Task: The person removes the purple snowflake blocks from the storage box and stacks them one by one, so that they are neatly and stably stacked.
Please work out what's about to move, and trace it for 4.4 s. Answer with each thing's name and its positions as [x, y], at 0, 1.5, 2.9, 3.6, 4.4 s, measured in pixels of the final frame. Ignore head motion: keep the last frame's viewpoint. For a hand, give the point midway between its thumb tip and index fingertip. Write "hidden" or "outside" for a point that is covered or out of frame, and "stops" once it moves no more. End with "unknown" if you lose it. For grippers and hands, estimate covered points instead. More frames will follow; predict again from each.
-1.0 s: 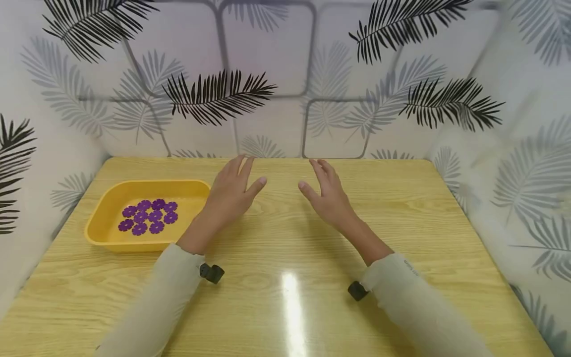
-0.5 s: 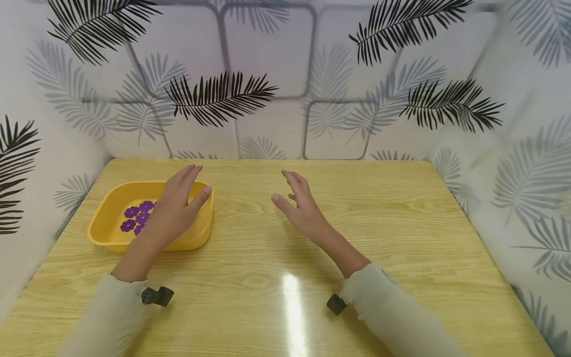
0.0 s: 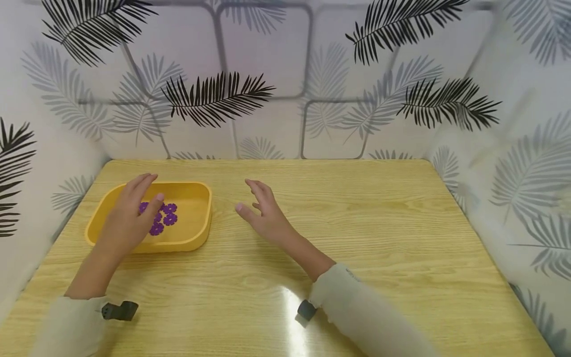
yellow plastic storage box: [149, 216] [149, 217] [195, 220] [237, 214] [269, 210]
purple snowflake block: [170, 218] [170, 219] [211, 221] [248, 216] [276, 213]
purple snowflake block: [156, 228] [156, 229] [200, 231] [237, 226] [265, 221]
purple snowflake block: [170, 208] [170, 209] [209, 210] [244, 206] [271, 203]
left hand: [171, 185] [113, 203] [159, 211] [199, 205] [227, 199]
right hand: [247, 191] [212, 209] [255, 206] [291, 204] [318, 200]

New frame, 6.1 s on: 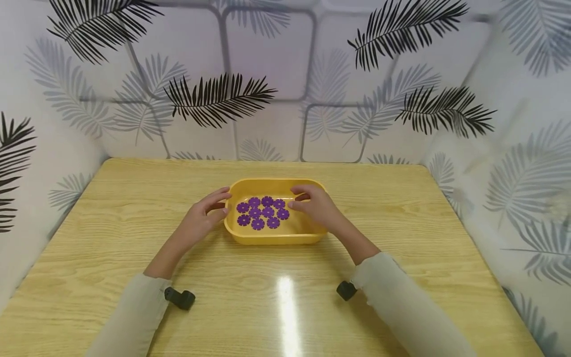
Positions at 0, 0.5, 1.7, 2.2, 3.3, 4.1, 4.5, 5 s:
purple snowflake block: [283, 214] [283, 214] [283, 210] [284, 210] [315, 189] [355, 206] [357, 216] [358, 220]
right hand: [291, 196] [288, 207] [283, 210] [283, 210] [312, 190] [350, 204] [351, 213] [352, 217]

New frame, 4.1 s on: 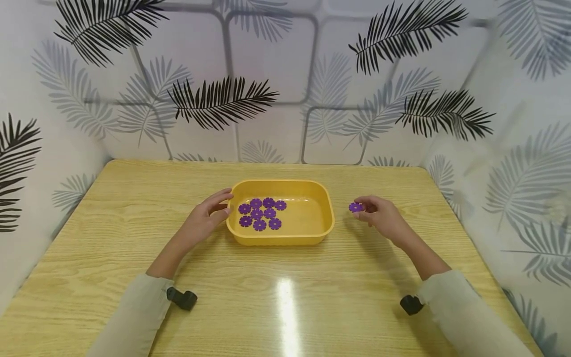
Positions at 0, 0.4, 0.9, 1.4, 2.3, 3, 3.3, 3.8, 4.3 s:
purple snowflake block: [356, 207] [358, 217] [359, 221] stops
right hand: [351, 205] [352, 214] [353, 218] [353, 219] [329, 195] [281, 209] [276, 216] [274, 224] [274, 225]

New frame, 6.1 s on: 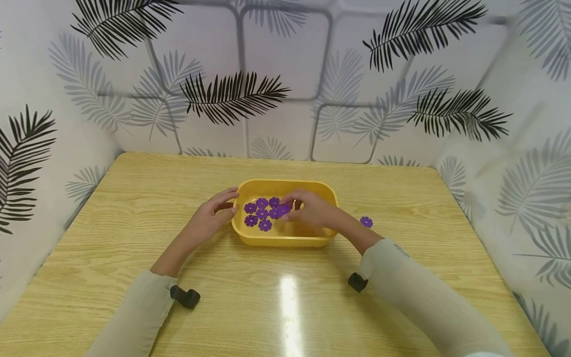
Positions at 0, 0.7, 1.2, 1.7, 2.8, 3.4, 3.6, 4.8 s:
purple snowflake block: [283, 210] [326, 197] [355, 203] [368, 215] [366, 219] stops
right hand: [284, 209] [322, 197] [349, 202] [362, 212] [360, 218] [360, 218] [362, 215] [318, 188]

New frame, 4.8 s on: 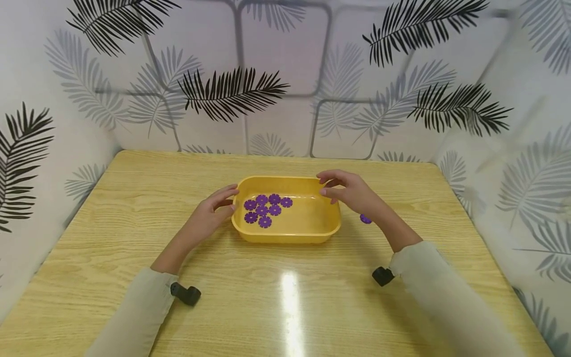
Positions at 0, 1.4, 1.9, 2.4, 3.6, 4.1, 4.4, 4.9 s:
purple snowflake block: [286, 202] [286, 202] [288, 206] [288, 208] [287, 208] [289, 210] [289, 210] [299, 194]
right hand: [318, 185] [287, 199] [287, 204] [288, 207] [288, 206] [289, 210] [288, 209] [300, 195]

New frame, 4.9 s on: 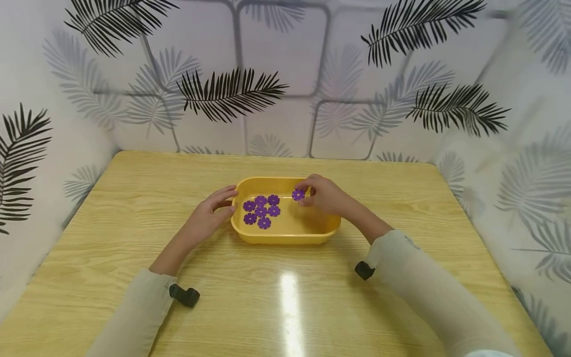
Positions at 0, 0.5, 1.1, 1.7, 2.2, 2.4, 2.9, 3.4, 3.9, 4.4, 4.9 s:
purple snowflake block: [298, 194] [331, 179] [364, 201] [368, 213] stops
right hand: [299, 196] [328, 181] [357, 199] [361, 210] [361, 214] [360, 214] [360, 214] [360, 214] [360, 215] [363, 207] [347, 186]

